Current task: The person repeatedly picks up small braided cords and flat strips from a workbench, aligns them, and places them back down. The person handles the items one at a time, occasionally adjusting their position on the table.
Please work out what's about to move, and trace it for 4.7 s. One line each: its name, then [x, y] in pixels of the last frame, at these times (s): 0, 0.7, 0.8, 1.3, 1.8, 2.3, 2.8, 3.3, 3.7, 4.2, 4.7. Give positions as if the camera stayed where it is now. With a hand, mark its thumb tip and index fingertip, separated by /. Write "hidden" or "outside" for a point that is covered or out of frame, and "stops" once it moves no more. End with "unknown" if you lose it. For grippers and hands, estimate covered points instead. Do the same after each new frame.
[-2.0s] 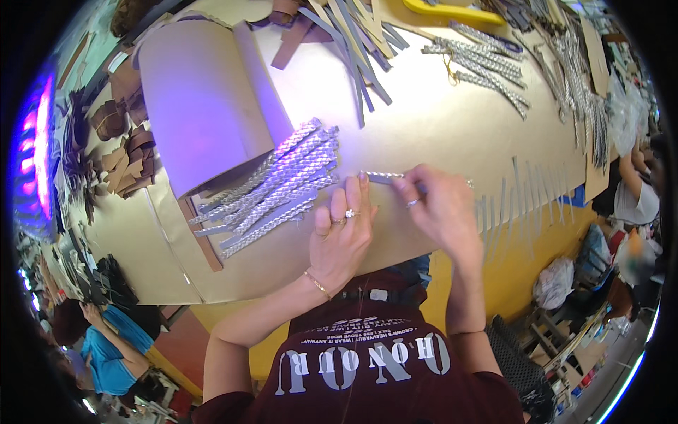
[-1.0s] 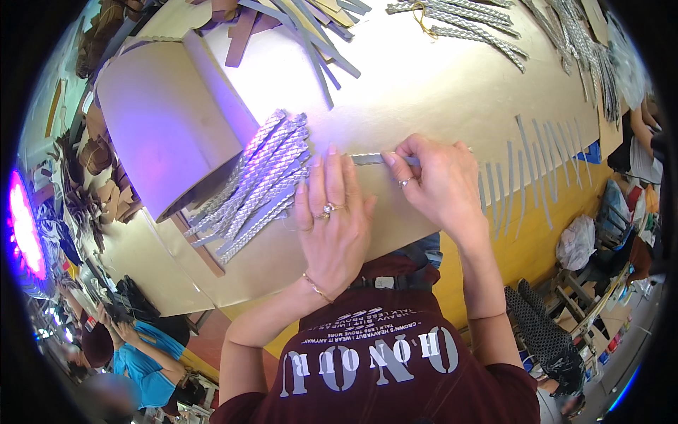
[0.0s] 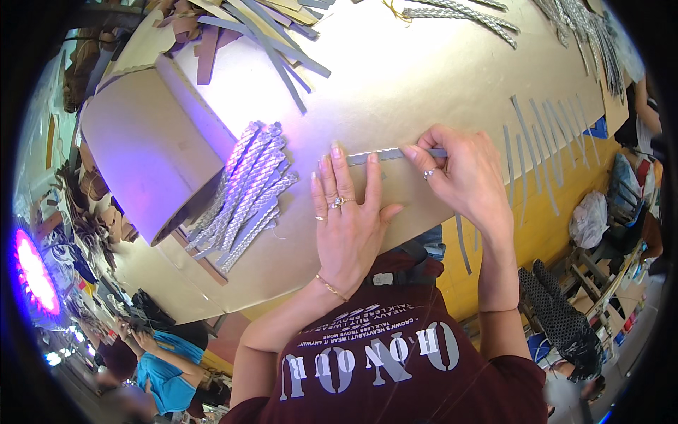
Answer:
silver braided cord: [390, 151] [391, 146] [388, 147] [385, 148] [387, 147] [386, 148] [385, 153] [388, 153] [388, 153] [392, 151] [410, 145]
flat gray strip: [390, 155] [391, 151] [388, 152] [384, 152] [386, 152] [385, 152] [388, 158] [387, 157] [387, 157] [392, 155] [412, 148]
left hand: [396, 207]/[369, 155] [413, 199]/[384, 147] [413, 199]/[387, 149] [419, 198]/[405, 149] [425, 192]/[415, 145] [423, 193]/[415, 145] [422, 195]/[411, 145] [427, 198]/[417, 146] [432, 198]/[425, 147] [435, 194]/[426, 147] [437, 183]/[441, 148]
right hand: [409, 149]/[428, 155] [442, 142]/[454, 146] [445, 146]/[459, 152] [442, 142]/[457, 149] [457, 142]/[468, 154] [472, 138]/[479, 148] [436, 167]/[448, 168] [459, 142]/[468, 147] [457, 139]/[463, 144] [459, 138]/[467, 145] [482, 133]/[504, 115]

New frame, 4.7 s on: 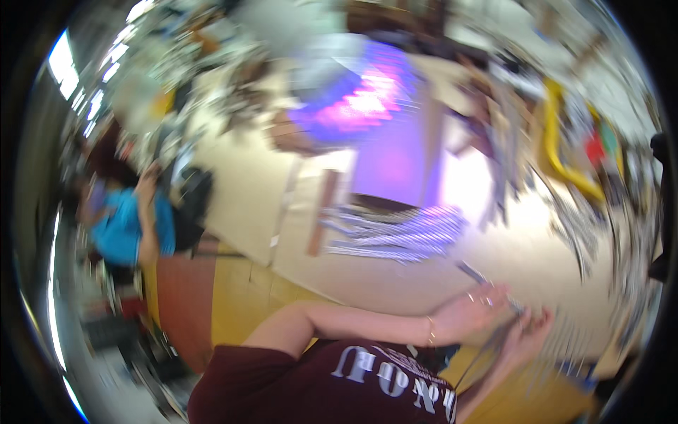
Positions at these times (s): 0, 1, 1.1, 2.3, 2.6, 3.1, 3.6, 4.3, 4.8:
silver braided cord: hidden hidden hidden [571, 234] [509, 283] [491, 282] stops
flat gray strip: [479, 351] [479, 351] [479, 351] [479, 351] [479, 351] [481, 346] [476, 349] [482, 317] [495, 291]
left hand: [486, 320]/[506, 301] [407, 254]/[420, 240] [379, 238]/[376, 221] [384, 387]/[431, 341] [461, 329]/[490, 294] [453, 318]/[478, 280] [467, 327]/[478, 313] [467, 301]/[475, 287] [464, 302]/[483, 261]
right hand: [531, 310]/[548, 308] [538, 292]/[546, 287] [526, 288]/[535, 281] [570, 232]/[576, 229] [507, 286]/[514, 281] [482, 344]/[480, 349] [474, 347]/[466, 354] [470, 316]/[480, 314] [496, 280]/[493, 283]

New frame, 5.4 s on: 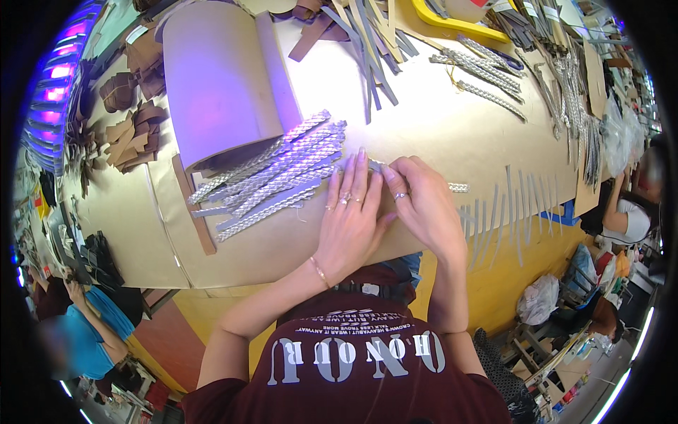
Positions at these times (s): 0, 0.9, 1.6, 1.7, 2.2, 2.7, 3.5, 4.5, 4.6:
flat gray strip: [403, 180] [407, 177] [423, 174] [423, 174] [435, 177] [437, 177] stops
left hand: [388, 214]/[374, 169] [374, 202]/[367, 164] [368, 201]/[362, 163] [368, 201]/[362, 163] [387, 216]/[381, 168] [389, 223]/[380, 167] [398, 223]/[404, 179] [415, 230]/[421, 185] [415, 231]/[421, 186]
right hand: [391, 169]/[394, 174] [385, 167]/[390, 173] [407, 176]/[414, 184] [406, 176]/[415, 184] [403, 172]/[413, 183] [424, 188]/[433, 197] [428, 187]/[438, 196] [444, 195]/[452, 202] [447, 196]/[454, 203]

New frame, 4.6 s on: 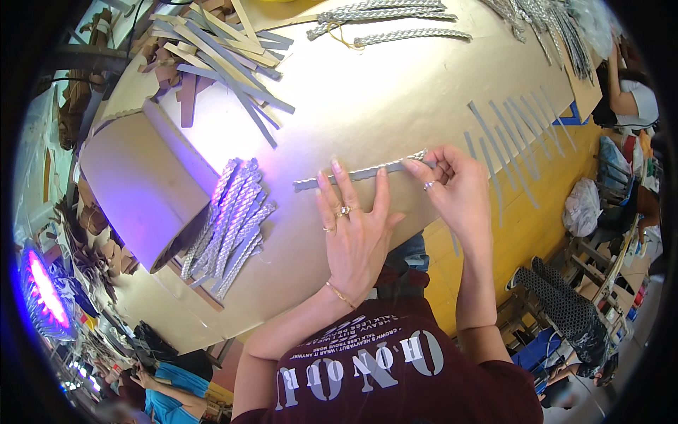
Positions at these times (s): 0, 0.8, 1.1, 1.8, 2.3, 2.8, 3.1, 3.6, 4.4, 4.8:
silver braided cord: [362, 171] [356, 169] [357, 170] [359, 170] [359, 169] [359, 164] [365, 161] [359, 185] hidden hidden
silver braided cord: [413, 33] [413, 33] [413, 33] [413, 33] [413, 33] [413, 33] [413, 33] [413, 33] [396, 128] [364, 164]
left hand: [395, 212]/[376, 167] [401, 208]/[382, 161] [409, 205]/[392, 160] unknown
right hand: [410, 165]/[423, 168] [411, 146]/[424, 152] [411, 147]/[423, 153] [416, 147]/[427, 152] [418, 142]/[430, 149] [425, 139]/[435, 125] [454, 124]/[461, 110] [465, 115]/[467, 110] [397, 121]/[402, 112] [459, 185]/[468, 188]

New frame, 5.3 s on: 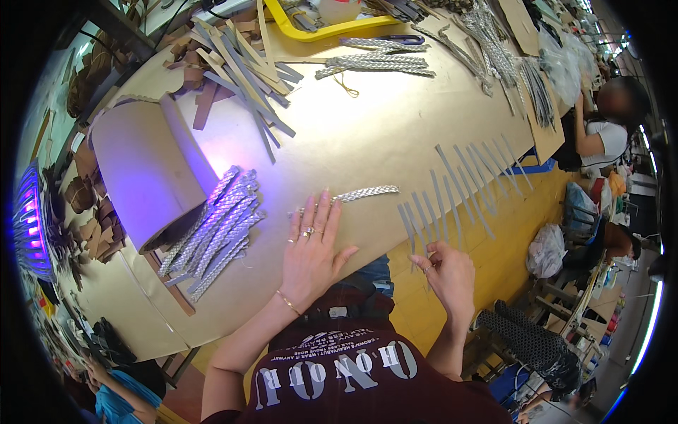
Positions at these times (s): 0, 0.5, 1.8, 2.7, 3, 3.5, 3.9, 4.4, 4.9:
flat gray strip: [412, 244] [404, 305] [336, 213] [338, 210] [340, 209] stops
left hand: [354, 249]/[335, 201] [352, 278]/[342, 236] [311, 247]/[296, 223] [312, 242]/[298, 214] [312, 243]/[296, 219] [314, 244]/[295, 214] [337, 248]/[307, 211] [339, 247]/[305, 212] [341, 246]/[315, 210]
right hand: [411, 255]/[428, 254] [401, 302]/[409, 296] [317, 212]/[325, 208] [317, 210]/[326, 208] [324, 208]/[337, 206] [321, 205]/[335, 205] [334, 208]/[348, 207] [342, 208]/[355, 208] [342, 208]/[353, 208]

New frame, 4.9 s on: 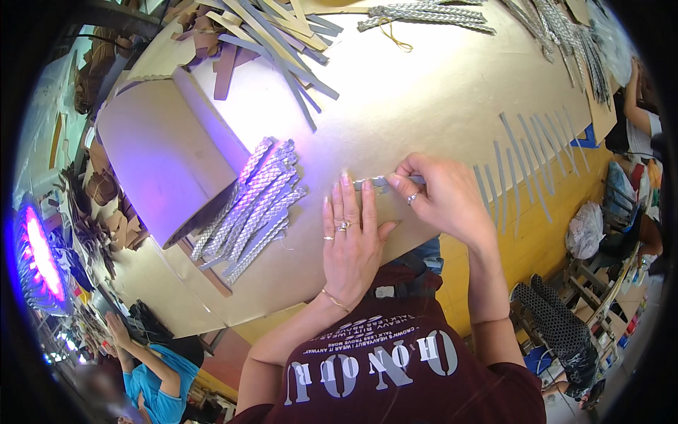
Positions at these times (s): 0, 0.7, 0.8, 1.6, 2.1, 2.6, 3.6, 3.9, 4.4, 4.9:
silver braided cord: [396, 178] [395, 175] [388, 176] [362, 183] stops
flat gray strip: [396, 182] [395, 179] [388, 180] [362, 188] stops
left hand: [392, 221]/[363, 181] [393, 221]/[371, 179] [387, 226]/[360, 183] [388, 227]/[350, 188] [395, 226]/[376, 184] [397, 224]/[380, 182] [414, 228]/[394, 179] unknown
right hand: [394, 181]/[406, 180] [416, 175]/[431, 179] [407, 181]/[422, 182] [392, 179]/[405, 181] [399, 178]/[414, 178] [418, 175]/[431, 181] [428, 183]/[435, 186] [428, 182]/[437, 189] [426, 184]/[434, 186] [437, 176]/[445, 179]

